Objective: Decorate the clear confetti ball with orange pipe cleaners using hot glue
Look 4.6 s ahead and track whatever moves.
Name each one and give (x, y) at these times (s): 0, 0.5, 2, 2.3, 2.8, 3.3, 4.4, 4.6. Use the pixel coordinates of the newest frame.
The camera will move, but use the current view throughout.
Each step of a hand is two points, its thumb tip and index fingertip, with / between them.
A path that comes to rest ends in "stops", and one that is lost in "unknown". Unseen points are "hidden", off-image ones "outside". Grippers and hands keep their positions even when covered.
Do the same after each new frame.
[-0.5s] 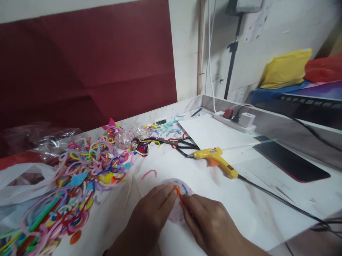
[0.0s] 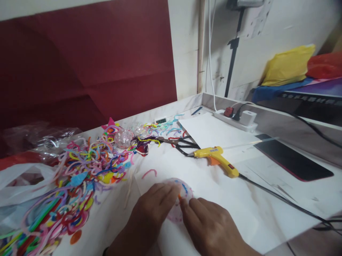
orange pipe cleaner: (179, 197) (178, 198) (175, 205) (177, 209) (174, 194) (177, 203) (174, 198) (173, 196)
left hand: (173, 199)/(180, 191) (175, 200)/(181, 192) (167, 199)/(183, 191) (166, 202)/(183, 191) (174, 199)/(181, 188) (170, 200)/(180, 181) (169, 204)/(177, 190) (164, 209)/(177, 197)
right hand: (188, 210)/(181, 209) (182, 212)/(176, 220) (178, 226)/(171, 226) (193, 227)/(182, 213) (183, 222)/(173, 212) (192, 209)/(179, 203) (186, 208)/(174, 195) (187, 210)/(174, 195)

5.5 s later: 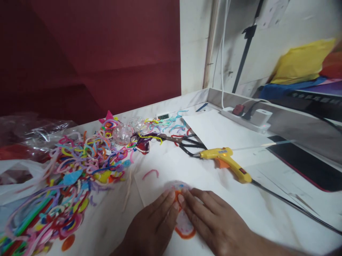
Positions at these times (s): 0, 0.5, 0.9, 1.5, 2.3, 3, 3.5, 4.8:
clear confetti ball: (182, 212) (181, 215) (178, 207) (175, 194) (183, 204) (181, 206) (179, 205) (181, 199)
orange pipe cleaner: (178, 200) (178, 211) (179, 206) (179, 191) (183, 197) (180, 192) (174, 192) (176, 187)
left hand: (171, 224)/(179, 209) (169, 227)/(178, 208) (164, 220)/(175, 202) (166, 207)/(164, 179) (176, 217)/(179, 195) (170, 202)/(179, 192) (171, 195)/(174, 186) (175, 193)/(173, 185)
right hand: (197, 222)/(178, 204) (196, 230)/(178, 201) (194, 223)/(175, 195) (199, 190)/(168, 184) (197, 198)/(174, 187) (189, 202)/(174, 186) (189, 198)/(172, 187) (195, 197)/(178, 192)

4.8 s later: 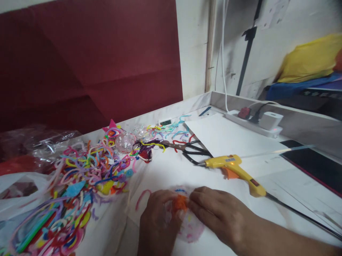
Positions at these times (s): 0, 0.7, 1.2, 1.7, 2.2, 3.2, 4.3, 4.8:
clear confetti ball: (185, 217) (187, 215) (187, 215) (185, 215) (188, 213) (190, 216) (192, 217) (193, 219)
orange pipe cleaner: (180, 203) (181, 203) (181, 204) (180, 205) (183, 204) (185, 203) (198, 205) (199, 206)
yellow hot glue gun: (232, 166) (232, 166) (232, 166) (232, 166) (232, 166) (232, 166) (226, 162) (226, 162)
left hand: (180, 208)/(177, 200) (179, 207)/(180, 200) (179, 209)/(178, 199) (173, 213)/(179, 202) (178, 225)/(183, 211) (184, 233)/(188, 210) (186, 239)/(190, 213) (180, 234)/(191, 211)
right hand: (201, 217)/(182, 208) (200, 212)/(192, 215) (201, 218)/(190, 214) (201, 220)/(187, 212) (200, 222)/(189, 217) (204, 212)/(197, 218) (244, 180)/(236, 175) (234, 173)/(240, 170)

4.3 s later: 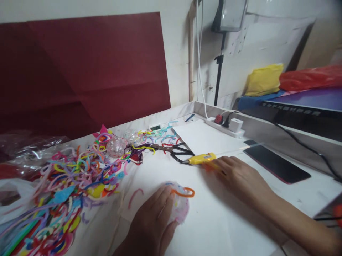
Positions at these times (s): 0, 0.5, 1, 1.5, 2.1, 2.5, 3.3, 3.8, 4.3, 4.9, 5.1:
orange pipe cleaner: (181, 193) (182, 193) (181, 194) (182, 194) (176, 193) stops
yellow hot glue gun: (205, 159) (206, 159) (208, 157) (225, 152) (220, 194) (220, 200) (212, 198) (212, 202) (215, 204) (217, 206) (223, 201)
right hand: (217, 171)/(211, 169) (210, 167)/(216, 165) (216, 168)/(217, 168) (226, 164)/(225, 160) (225, 204)/(216, 201) (222, 215)/(215, 213) (209, 213)/(211, 214) (212, 218)/(207, 219) (213, 218)/(210, 218) (215, 228)/(213, 223) (219, 215)/(218, 217)

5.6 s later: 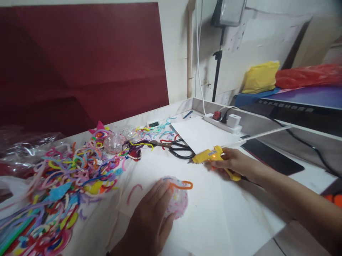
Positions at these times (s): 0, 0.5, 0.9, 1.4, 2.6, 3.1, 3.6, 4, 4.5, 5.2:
clear confetti ball: (176, 198) (176, 199) (175, 198) (175, 195) (176, 191) (174, 196) (174, 196) (175, 199) (175, 199) (168, 201)
orange pipe cleaner: (180, 187) (180, 188) (174, 188) (173, 188) (171, 188) (174, 198) (174, 198) (174, 196) (173, 197) (167, 190)
left hand: (167, 213)/(173, 191) (167, 213)/(172, 191) (168, 212)/(173, 191) (167, 211)/(173, 191) (167, 212)/(175, 192) (168, 213)/(175, 193) (167, 213)/(175, 192) (165, 213)/(176, 195) (166, 214)/(175, 196) (163, 218)/(157, 177)
right hand: (208, 162)/(213, 161) (191, 188)/(187, 186) (186, 194)/(179, 195) (182, 202)/(179, 211) (178, 208)/(173, 210) (181, 197)/(176, 198) (181, 194)/(175, 199) (184, 193)/(174, 197) (178, 190)/(174, 198) (175, 198)/(170, 198)

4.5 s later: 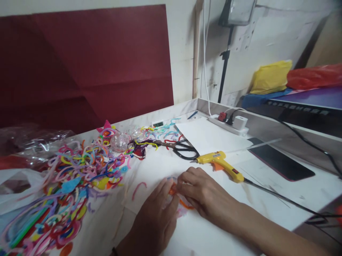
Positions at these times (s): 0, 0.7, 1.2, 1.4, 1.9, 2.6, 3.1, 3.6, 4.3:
clear confetti ball: (178, 198) (172, 199) (182, 203) (184, 205) (186, 204) (185, 200) (185, 195) (186, 201) (186, 202)
orange pipe cleaner: (177, 196) (171, 189) (179, 194) (179, 196) (183, 190) (183, 191) (181, 191) (193, 196) (194, 197)
left hand: (169, 212)/(178, 196) (166, 216)/(161, 176) (179, 215)/(166, 180) (176, 214)/(176, 188) (175, 215)/(183, 196) (177, 216)/(186, 197) (175, 213)/(185, 197) (178, 216)/(187, 197) (175, 217)/(186, 194)
right hand: (182, 190)/(178, 197) (179, 197)/(174, 197) (187, 195)/(179, 196) (191, 195)/(180, 196) (198, 202)/(187, 198) (196, 207)/(190, 211) (195, 211)/(188, 214) (223, 167)/(226, 167) (219, 171)/(226, 172)

